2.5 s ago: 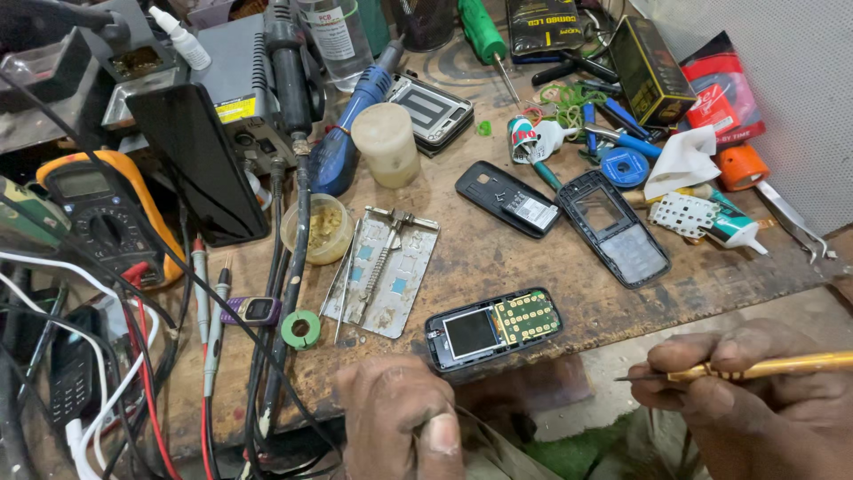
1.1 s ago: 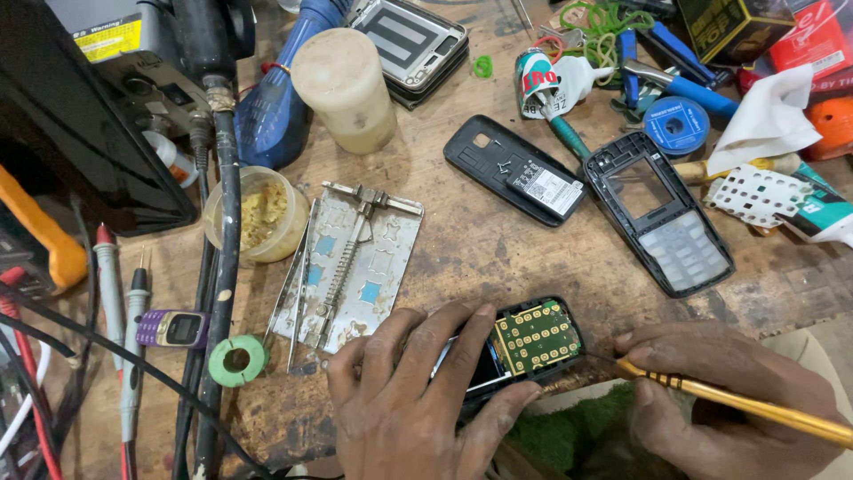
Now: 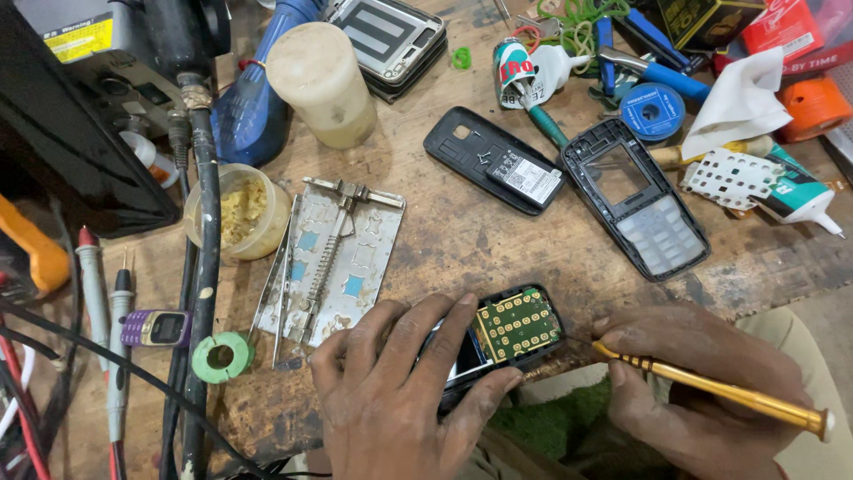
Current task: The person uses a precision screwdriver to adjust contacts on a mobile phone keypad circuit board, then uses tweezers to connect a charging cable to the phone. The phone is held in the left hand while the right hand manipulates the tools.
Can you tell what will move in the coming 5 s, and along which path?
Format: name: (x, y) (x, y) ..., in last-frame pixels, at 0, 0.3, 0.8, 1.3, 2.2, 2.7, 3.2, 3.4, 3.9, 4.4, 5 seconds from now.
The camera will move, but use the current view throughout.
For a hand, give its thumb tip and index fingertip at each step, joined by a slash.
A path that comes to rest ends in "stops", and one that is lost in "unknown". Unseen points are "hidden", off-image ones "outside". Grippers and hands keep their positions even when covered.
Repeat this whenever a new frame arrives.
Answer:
gold precision screwdriver: (706, 384) (709, 388) (702, 386) (704, 390) (697, 390) (697, 392) (695, 395) (695, 395) (687, 395) stops
right hand: (615, 369)/(625, 335) (615, 374)/(627, 339) (612, 365)/(624, 329) (610, 374)/(620, 340) (612, 370)/(619, 334) (612, 372)/(620, 338) (607, 384)/(616, 346) (603, 385)/(614, 346) (603, 383)/(609, 346) stops

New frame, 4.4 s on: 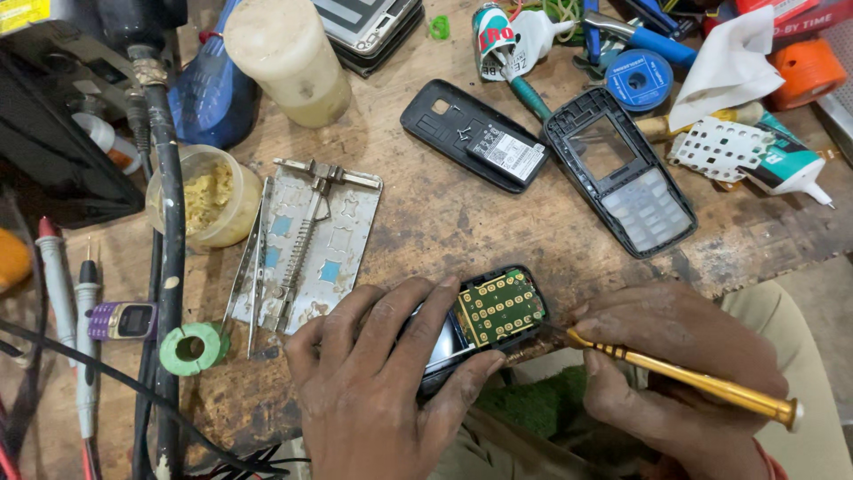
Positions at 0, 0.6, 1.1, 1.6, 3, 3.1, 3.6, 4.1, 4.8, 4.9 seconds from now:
gold precision screwdriver: (676, 372) (674, 372) (668, 392) (654, 394) (649, 391) (652, 389) (647, 389) (646, 388) stops
right hand: (592, 356)/(596, 320) (590, 359)/(599, 321) (580, 372)/(578, 370) (580, 358)/(591, 332) (577, 360)/(589, 329) (576, 372)/(587, 334) (576, 368)/(583, 333) stops

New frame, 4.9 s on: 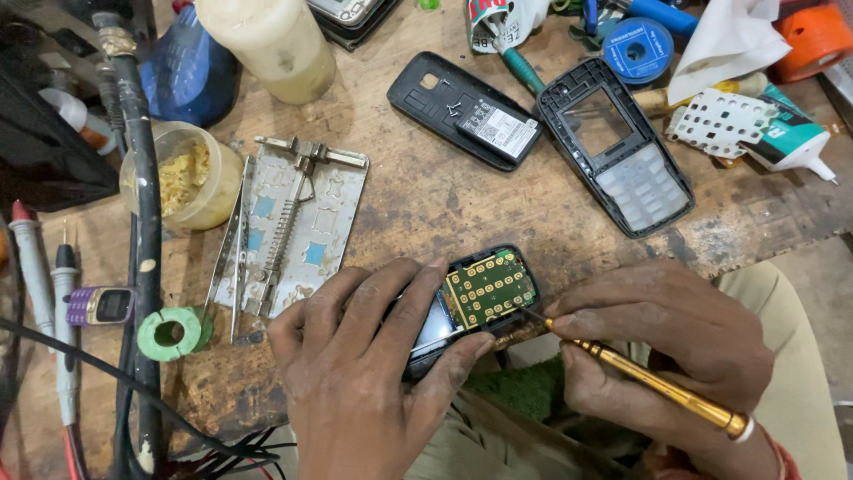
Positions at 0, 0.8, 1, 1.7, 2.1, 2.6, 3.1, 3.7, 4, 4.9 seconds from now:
gold precision screwdriver: (640, 373) (636, 370) (643, 372) (632, 368) (630, 370) (637, 371) (628, 369) (611, 376) (596, 386) (608, 380)
right hand: (571, 353)/(576, 316) (562, 352)/(568, 316) (560, 347)/(563, 310) (566, 349)/(573, 313) (559, 354)/(568, 321) (560, 357)/(565, 316) (561, 344)/(565, 313) (542, 349)/(559, 316) (532, 345)/(546, 315) (544, 341)/(562, 317)

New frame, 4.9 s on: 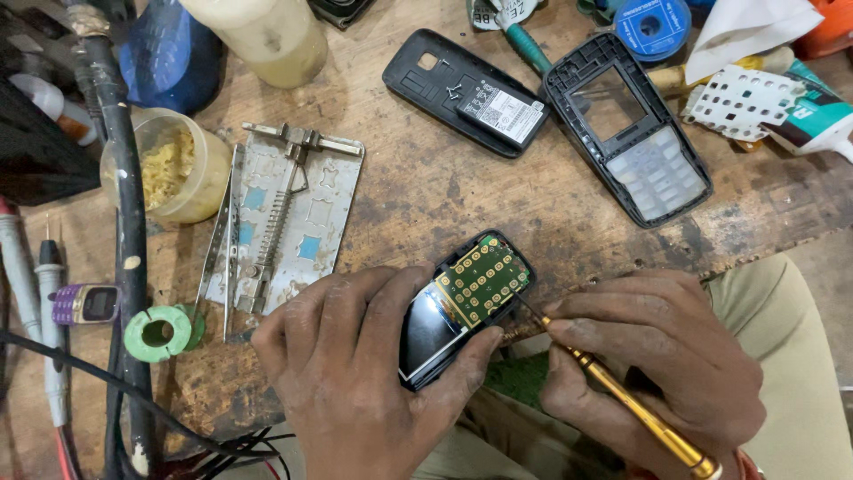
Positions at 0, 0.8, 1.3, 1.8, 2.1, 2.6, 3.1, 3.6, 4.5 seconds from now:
gold precision screwdriver: (620, 389) (614, 388) (603, 393) (612, 390) (606, 388) (603, 388) (608, 381) (603, 382) (581, 379)
right hand: (551, 346)/(571, 322) (540, 337)/(558, 317) (540, 356)/(553, 324) (536, 358)/(551, 323) (529, 378)/(550, 325) (532, 361)/(548, 329) (535, 344)/(553, 320) (528, 355)/(547, 316) (514, 345)/(525, 320)

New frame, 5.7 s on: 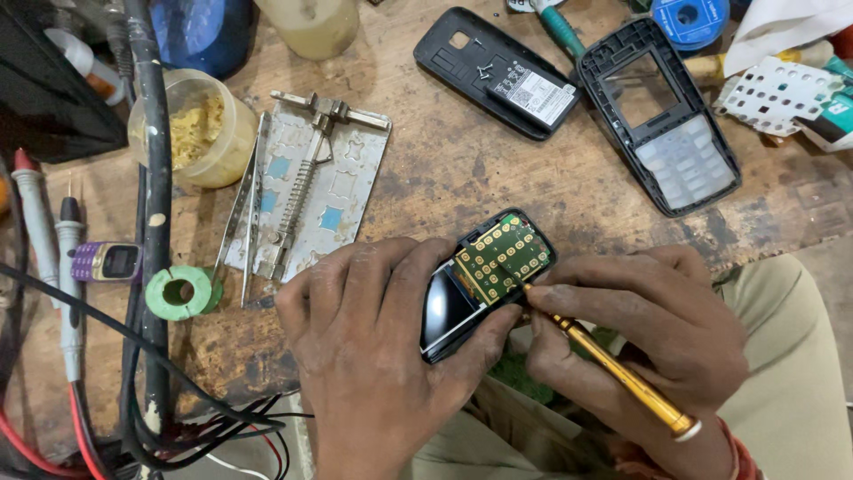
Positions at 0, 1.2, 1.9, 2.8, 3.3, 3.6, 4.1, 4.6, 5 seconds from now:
gold precision screwdriver: (601, 355) (609, 354) (602, 351) (591, 337) (598, 341) (584, 332) (585, 336) (592, 337) (583, 333)
right hand: (536, 320)/(551, 285) (536, 315)/(552, 283) (536, 313)/(547, 279) (513, 314)/(535, 271) (515, 319)/(537, 268) (508, 314)/(531, 267) (512, 321)/(530, 272) (510, 313)/(529, 272) (509, 321)/(529, 272)

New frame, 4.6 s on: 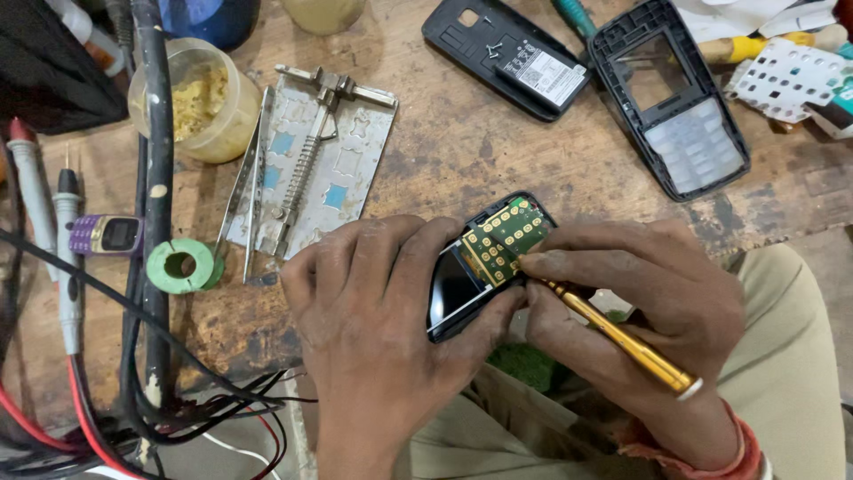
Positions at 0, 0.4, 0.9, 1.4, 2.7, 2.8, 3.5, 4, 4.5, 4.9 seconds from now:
gold precision screwdriver: (602, 321) (594, 318) (597, 323) (603, 325) (600, 319) (616, 317) (622, 307) (623, 304) (612, 312) (616, 310)
right hand: (521, 298)/(542, 256) (519, 305)/(541, 257) (525, 300)/(545, 254) (517, 299)/(539, 257) (539, 296)/(549, 255) (543, 284)/(554, 248) (555, 269)/(573, 233) (555, 252)/(575, 221) (548, 261)/(559, 232) (541, 268)/(554, 242)

